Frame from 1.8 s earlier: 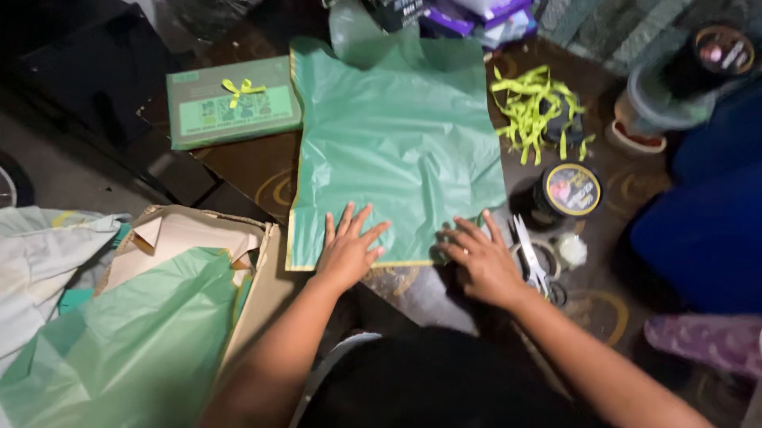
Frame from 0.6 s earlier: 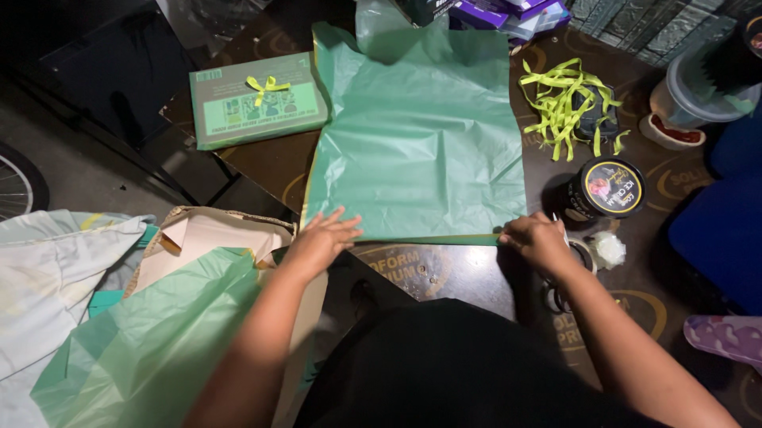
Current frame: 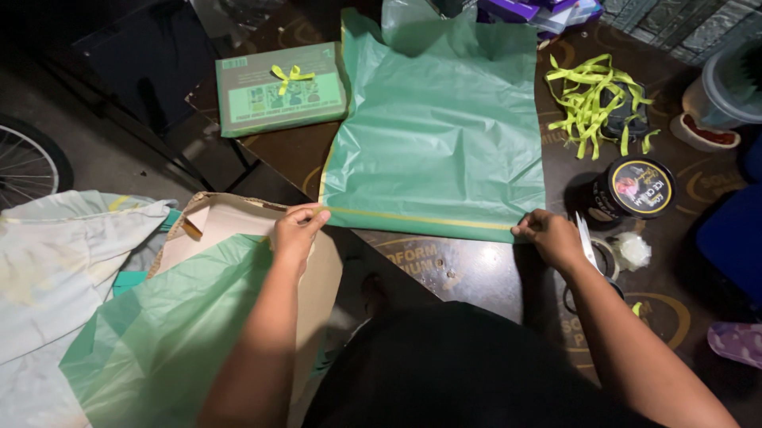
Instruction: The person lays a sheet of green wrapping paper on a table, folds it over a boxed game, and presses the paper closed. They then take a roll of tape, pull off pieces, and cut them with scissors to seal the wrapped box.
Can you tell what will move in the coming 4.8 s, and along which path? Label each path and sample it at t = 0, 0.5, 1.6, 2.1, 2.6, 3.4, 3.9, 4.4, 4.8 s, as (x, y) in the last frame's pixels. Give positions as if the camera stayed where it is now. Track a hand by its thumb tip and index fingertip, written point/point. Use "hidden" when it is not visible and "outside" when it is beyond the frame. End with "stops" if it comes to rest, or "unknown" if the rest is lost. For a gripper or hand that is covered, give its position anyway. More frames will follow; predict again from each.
left hand: (326, 214)/(323, 218) (326, 221)/(314, 223) (428, 262)/(430, 236) (410, 254)/(413, 223) (386, 244)/(404, 220) (354, 227)/(360, 220) (340, 214)/(331, 204) (407, 251)/(415, 223) (410, 256)/(416, 225)
right hand: (514, 229)/(524, 230) (509, 226)/(527, 226) (446, 268)/(441, 232) (456, 272)/(463, 231) (466, 253)/(464, 223) (494, 235)/(492, 226) (497, 224)/(505, 219) (496, 228)/(509, 221) (446, 262)/(440, 231)

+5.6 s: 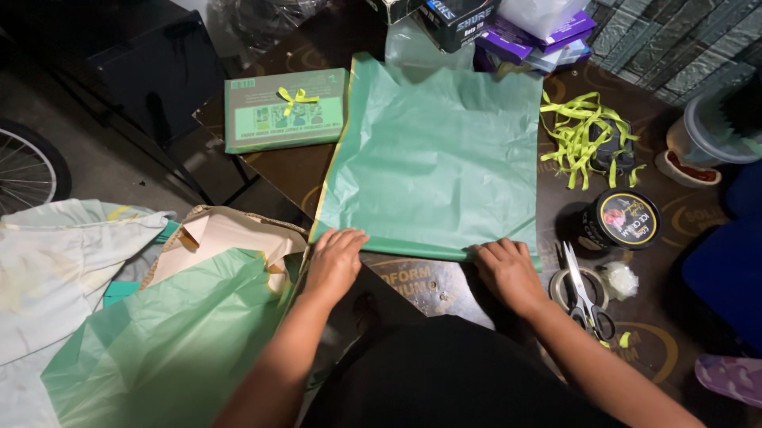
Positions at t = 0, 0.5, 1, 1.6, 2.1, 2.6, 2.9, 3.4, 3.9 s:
left hand: (355, 254)/(365, 236) (336, 235)/(335, 230) (395, 264)/(409, 239) (398, 269)/(406, 240) (376, 265)/(379, 241) (352, 242)/(368, 229) (370, 254)/(381, 236) (376, 260)/(393, 238) (343, 241)/(357, 228)
right hand: (482, 266)/(476, 246) (488, 250)/(495, 243) (481, 251)/(488, 242) (444, 276)/(453, 235) (478, 267)/(479, 239) (491, 251)/(482, 237) (488, 254)/(479, 236) (456, 265)/(442, 239) (487, 255)/(478, 236)

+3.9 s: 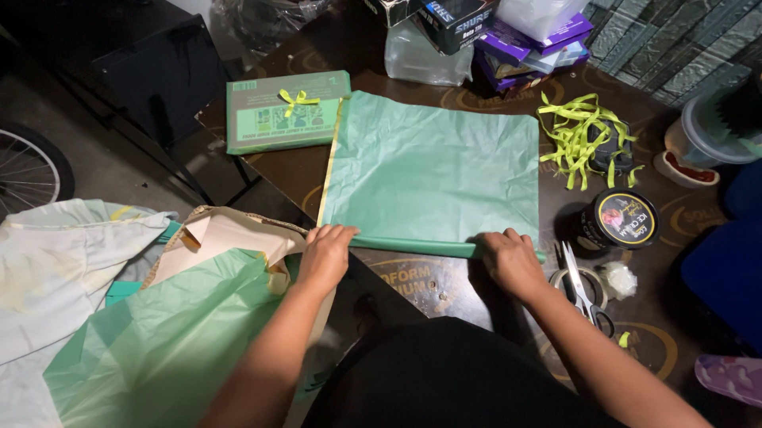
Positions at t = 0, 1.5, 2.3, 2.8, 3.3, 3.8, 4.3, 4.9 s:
green wrapping paper sheet: (433, 178) (431, 186) (423, 190) (423, 191) (429, 200) stops
left hand: (343, 243)/(357, 230) (363, 243)/(364, 232) (405, 266)/(421, 246) (365, 259)/(382, 240) (368, 251)/(376, 242) (406, 272)/(420, 253) (357, 261)/(373, 239) (356, 246)/(364, 233)
right hand: (487, 257)/(478, 238) (487, 255)/(473, 238) (453, 270)/(434, 246) (490, 259)/(474, 235) (490, 257)/(475, 239) (452, 275)/(433, 249) (483, 267)/(468, 240) (484, 251)/(469, 234)

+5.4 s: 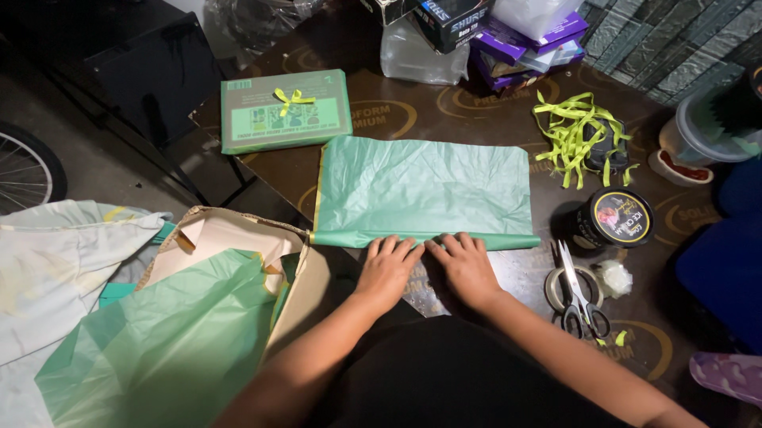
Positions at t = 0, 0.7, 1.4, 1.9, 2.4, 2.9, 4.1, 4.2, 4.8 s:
green wrapping paper sheet: (425, 196) (428, 210) (425, 211) (425, 219) (428, 218) (427, 233) (423, 232) stops
left hand: (402, 266)/(419, 246) (360, 252)/(382, 234) (402, 260)/(412, 237) (386, 255)/(405, 239) (387, 256)/(399, 241) (374, 251)/(386, 242) (373, 246)/(381, 233) (378, 250)/(386, 232) (370, 248)/(386, 229)
right hand: (450, 264)/(431, 240) (478, 252)/(464, 236) (452, 265)/(437, 240) (464, 256)/(447, 237) (459, 259)/(452, 242) (473, 258)/(457, 242) (471, 254)/(455, 239) stops

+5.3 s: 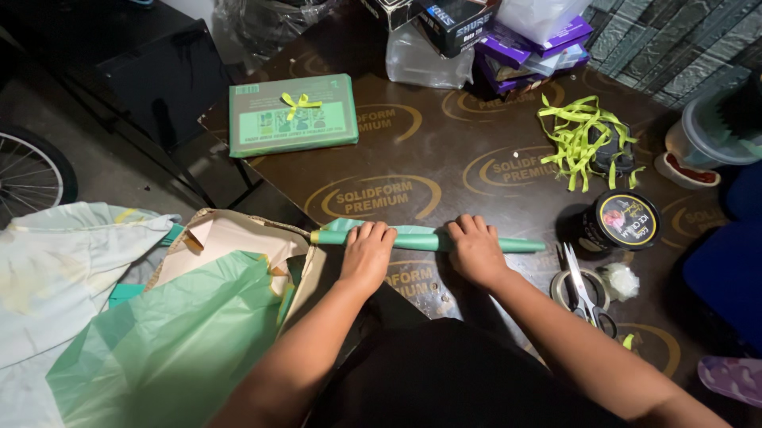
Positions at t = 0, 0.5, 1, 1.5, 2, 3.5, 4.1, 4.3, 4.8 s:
green wrapping paper sheet: (424, 240) (432, 222) (447, 251) (439, 227) (442, 182) (435, 192) stops
Children Game box: hidden outside outside outside outside outside outside outside (429, 71)
left hand: (386, 246)/(393, 231) (386, 198)/(376, 185) (406, 239)/(401, 214) (389, 196)/(391, 185) (381, 109)/(384, 81) (341, 44)/(326, 32) outside/(383, 1) outside (352, 132)/(357, 124)
right hand: (461, 252)/(449, 227) (462, 230)/(456, 199) (446, 238)/(454, 213) (446, 242)/(454, 224) (450, 207)/(457, 205) (407, 75)/(413, 67) (422, 54)/(428, 48) (441, 56)/(446, 51) (560, 111)/(546, 105)

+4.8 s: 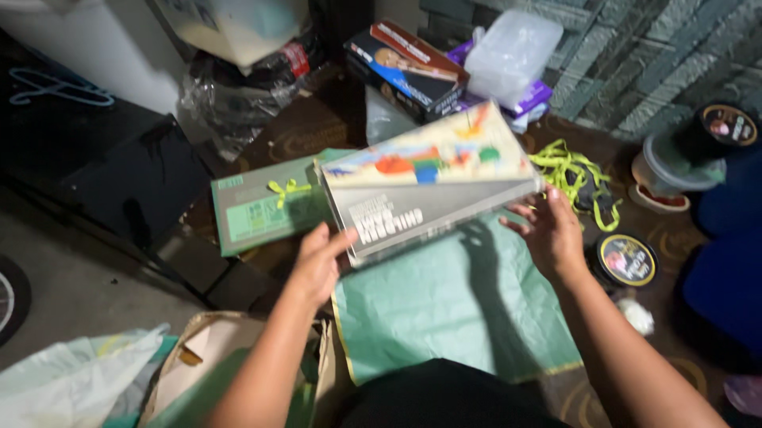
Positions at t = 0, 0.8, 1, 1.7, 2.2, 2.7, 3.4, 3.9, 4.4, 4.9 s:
green wrapping paper sheet: (446, 279) (446, 279) (446, 279) (438, 273) (444, 278) (435, 263) (433, 262) (438, 278) (445, 306) (444, 311)
Children Game box: (429, 182) (438, 260) (437, 261) (441, 265) (437, 260) stops
left hand: (352, 235)/(354, 223) (372, 287)/(362, 283) (371, 286)/(354, 273) (449, 400)/(447, 375) (381, 279)/(378, 269) (332, 201)/(308, 184) (316, 212)/(315, 209) (326, 235)/(325, 230) (311, 270)/(312, 268) (349, 286)/(339, 290)
right hand: (551, 194)/(535, 185) (512, 274)/(516, 258) (511, 277)/(523, 256) (507, 406)/(474, 358) (510, 255)/(511, 251) (487, 181)/(494, 159) (498, 165)/(498, 160) (487, 174)/(485, 165) (541, 201)/(526, 208) (516, 238)/(523, 239)

